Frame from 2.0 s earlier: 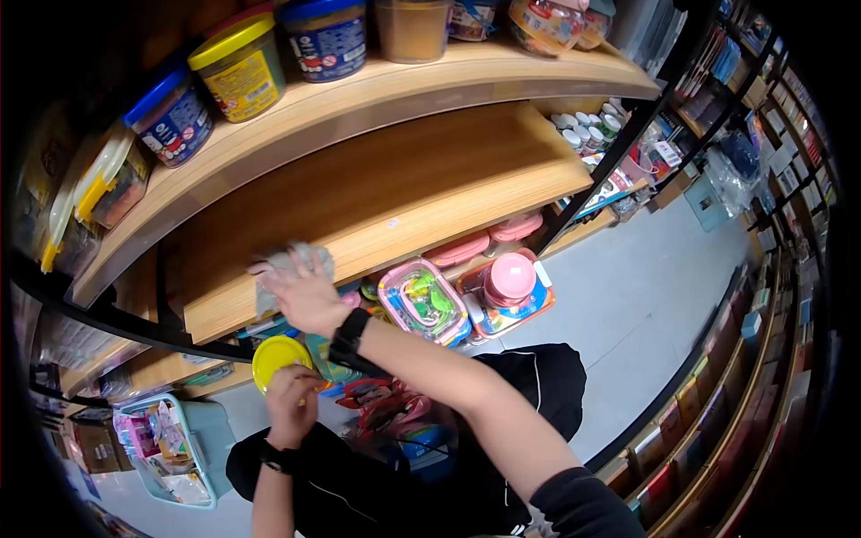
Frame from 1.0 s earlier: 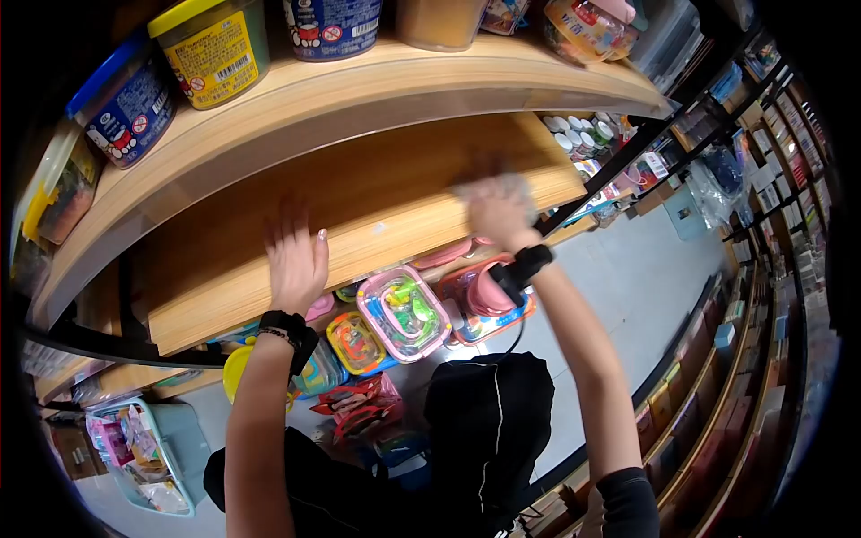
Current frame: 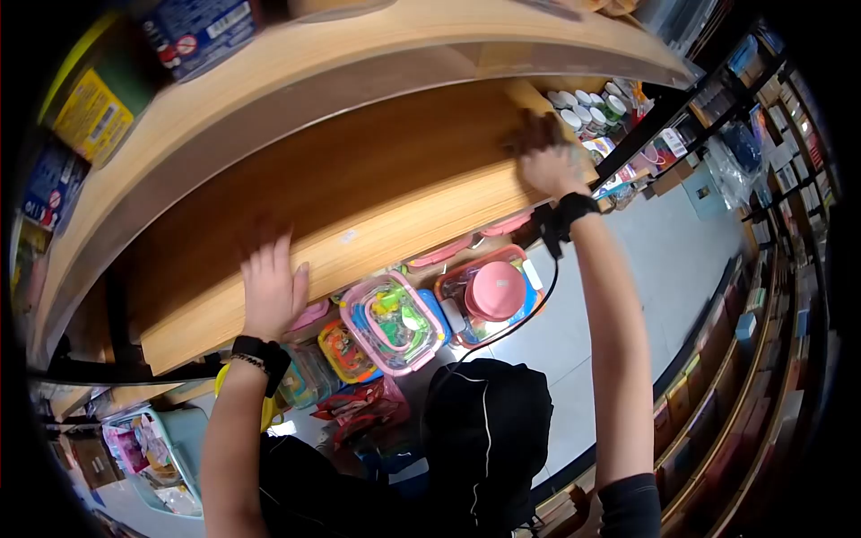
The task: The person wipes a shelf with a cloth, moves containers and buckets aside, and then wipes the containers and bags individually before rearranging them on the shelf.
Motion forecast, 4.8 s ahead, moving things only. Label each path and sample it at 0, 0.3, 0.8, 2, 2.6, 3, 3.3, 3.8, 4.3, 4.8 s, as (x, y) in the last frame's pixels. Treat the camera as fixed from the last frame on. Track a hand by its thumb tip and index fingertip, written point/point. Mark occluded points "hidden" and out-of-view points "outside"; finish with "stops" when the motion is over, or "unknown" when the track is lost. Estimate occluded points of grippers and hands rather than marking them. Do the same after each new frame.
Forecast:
pink and grey cloth: (552, 145) (344, 229) (576, 131) (546, 109) (309, 224) (478, 138) (540, 116) (302, 177) hidden hidden
left hand: (301, 268)/(285, 229) (288, 261)/(270, 239) (284, 264)/(269, 234) (286, 261)/(278, 234) (287, 264)/(277, 237) (287, 260)/(278, 225) (288, 260)/(281, 223) (291, 261)/(280, 232) (289, 269)/(278, 237) (290, 265)/(283, 227)
right hand: (524, 145)/(517, 121) (313, 267)/(305, 257) (549, 136)/(557, 121) (542, 132)/(535, 111) (325, 263)/(300, 251) (443, 135)/(428, 98) (530, 142)/(515, 111) (282, 196)/(263, 174) (520, 129)/(521, 109) (541, 132)/(545, 113)

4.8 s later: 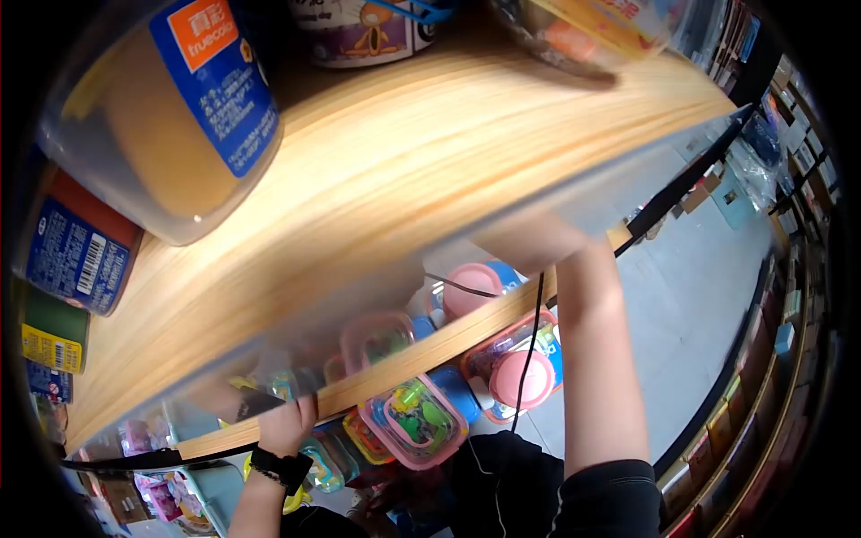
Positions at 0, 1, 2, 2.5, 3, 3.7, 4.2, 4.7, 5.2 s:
pink and grey cloth: hidden (678, 225) (639, 233) (732, 136) (680, 197) (755, 120) (633, 232) (728, 141) (709, 153)
right hand: (562, 189)/(565, 163) (687, 245)/(690, 223) (629, 235)/(637, 215) (716, 136)/(721, 123) (663, 197)/(677, 174) (714, 132)/(755, 112) (626, 235)/(635, 224) (704, 120)/(724, 117) (691, 146)/(691, 134)

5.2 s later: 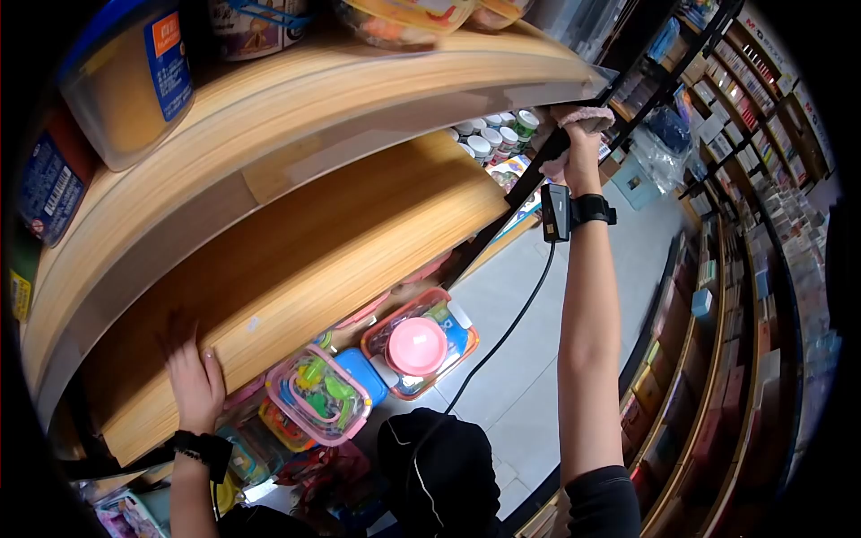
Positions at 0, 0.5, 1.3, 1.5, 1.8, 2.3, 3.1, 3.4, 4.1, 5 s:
pink and grey cloth: (581, 124) (567, 139) (534, 204) (564, 160) (526, 113) hidden hidden (601, 139) (265, 327) hidden
left hand: (204, 352)/(191, 320) (203, 352)/(192, 320) (203, 354)/(187, 322) (204, 354)/(189, 323) (202, 352)/(191, 323) (203, 356)/(191, 326) (205, 354)/(188, 323) (205, 353)/(189, 325) (249, 529)/(247, 522) unknown
right hand: (562, 118)/(564, 109) (552, 134)/(552, 126) (528, 208)/(537, 200) (557, 178)/(566, 151) (530, 125)/(532, 95) (478, 75)/(482, 58) (604, 92)/(575, 79) (608, 113)/(573, 104) (268, 374)/(265, 334) unknown

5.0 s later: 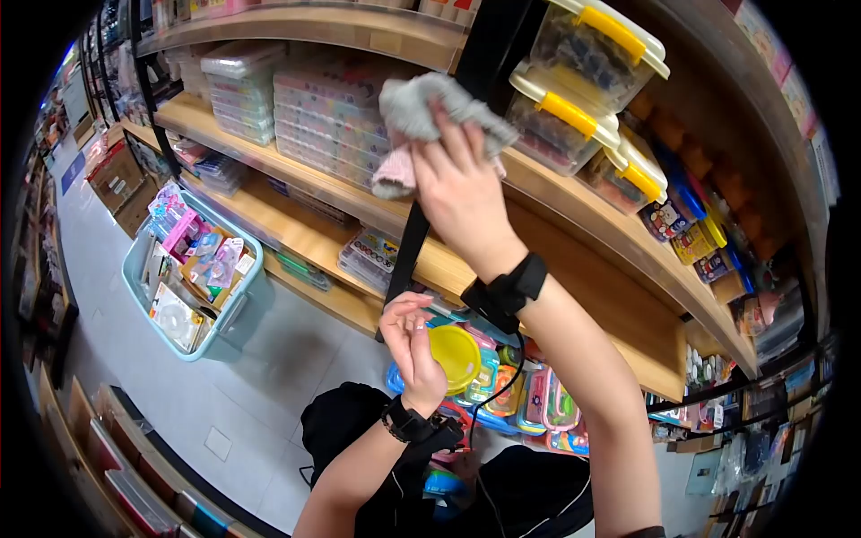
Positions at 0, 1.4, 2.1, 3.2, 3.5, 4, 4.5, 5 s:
pink and grey cloth: (433, 124) (415, 261) (435, 239) (467, 157) (451, 191) (434, 209) (428, 253) (422, 284)
left hand: (420, 324)/(412, 303) (408, 320)/(397, 294) (418, 330)/(404, 299) (470, 327)/(466, 305) (472, 334)/(469, 311) (486, 334)/(485, 313) (477, 337)/(477, 315) (496, 346)/(497, 327)
right hand: (427, 181)/(416, 147) (417, 273)/(417, 261) (435, 236)/(418, 246) (455, 165)/(458, 159) (472, 187)/(458, 188) (438, 202)/(436, 198) (421, 265)/(425, 237) (436, 297)/(432, 273)

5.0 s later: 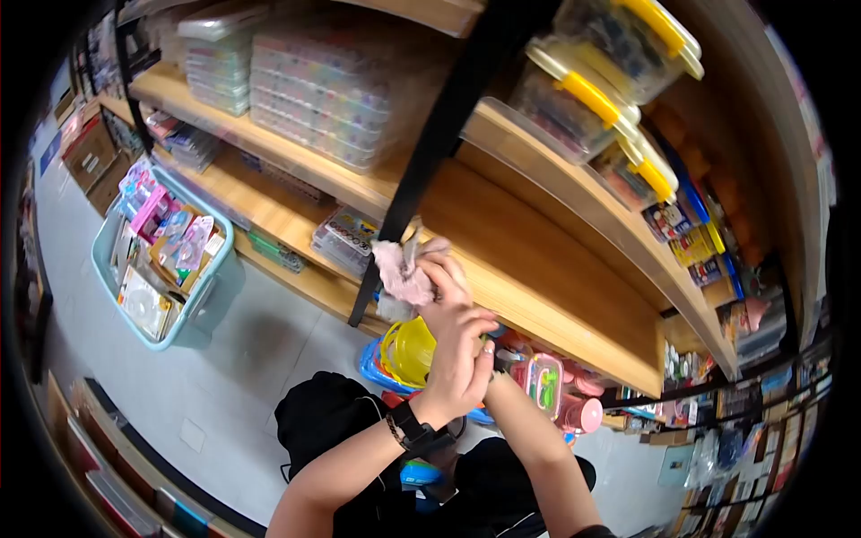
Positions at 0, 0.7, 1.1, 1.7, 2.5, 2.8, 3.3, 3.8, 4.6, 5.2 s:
pink and grey cloth: (404, 272) (369, 278) (354, 284) (335, 283) (339, 244) stops
round bucket with yellow lid: (409, 351) (409, 351) (409, 351) (409, 351) (409, 351) (409, 351) (428, 350) (428, 357) (513, 272) (489, 201)
left hand: (487, 345)/(490, 324) (463, 339)/(464, 316) (471, 337)/(471, 311) (436, 325)/(433, 304) (423, 331)/(430, 316) (476, 414)/(481, 393) (417, 358)/(400, 358) (411, 358)/(402, 359) (489, 271)/(481, 272) (491, 179)/(473, 173)
right hand: (419, 287)/(416, 261) (384, 297)/(378, 259) (379, 292)/(376, 275) (360, 282)/(358, 268) (415, 399)/(402, 383) (479, 431)/(465, 422) (546, 480)/(544, 459) (563, 488)/(560, 461) (551, 488)/(551, 462) (550, 479)/(549, 454)

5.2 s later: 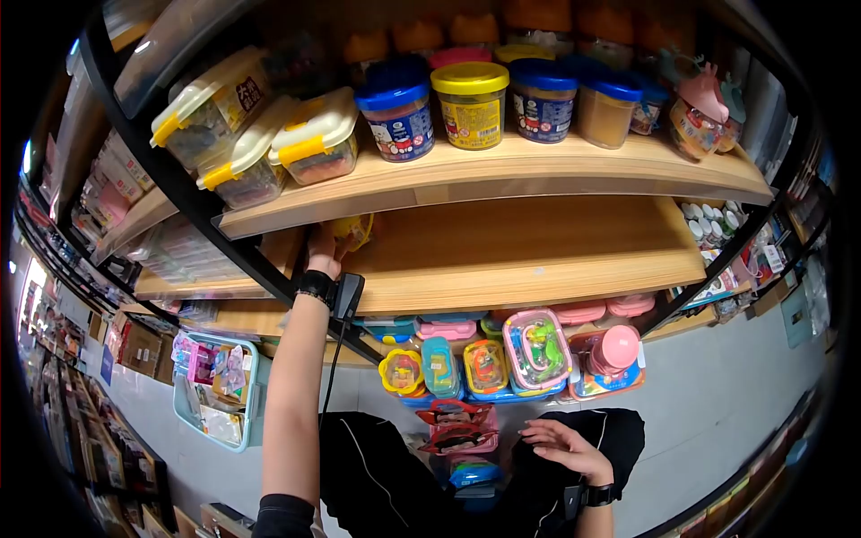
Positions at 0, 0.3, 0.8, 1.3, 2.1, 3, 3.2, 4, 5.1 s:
round bucket with yellow lid: (347, 229) (354, 229) (356, 209) stops
yellow flower-shaped bucket: (402, 373) (402, 373) (402, 373) (403, 371) (343, 359) (348, 261) stops
yellow flower-shaped bucket: hidden hidden hidden hidden (400, 379) (400, 379) (400, 379) (411, 376) (334, 258)
left hand: (332, 214)/(330, 215) (356, 223)/(345, 205) (349, 324)/(345, 317) (391, 377)/(389, 385) (312, 357)/(318, 365) (310, 279)/(319, 277) (348, 346)/(349, 344) (402, 385)/(399, 391) (300, 247)/(306, 260)
right hand: (537, 454)/(531, 425) (532, 450)/(524, 421) (528, 444)/(521, 417) (519, 441)/(513, 414) (518, 448)/(513, 421) (526, 450)/(521, 424) (522, 447)/(516, 422) (516, 438)/(512, 413) (525, 455)/(519, 428)

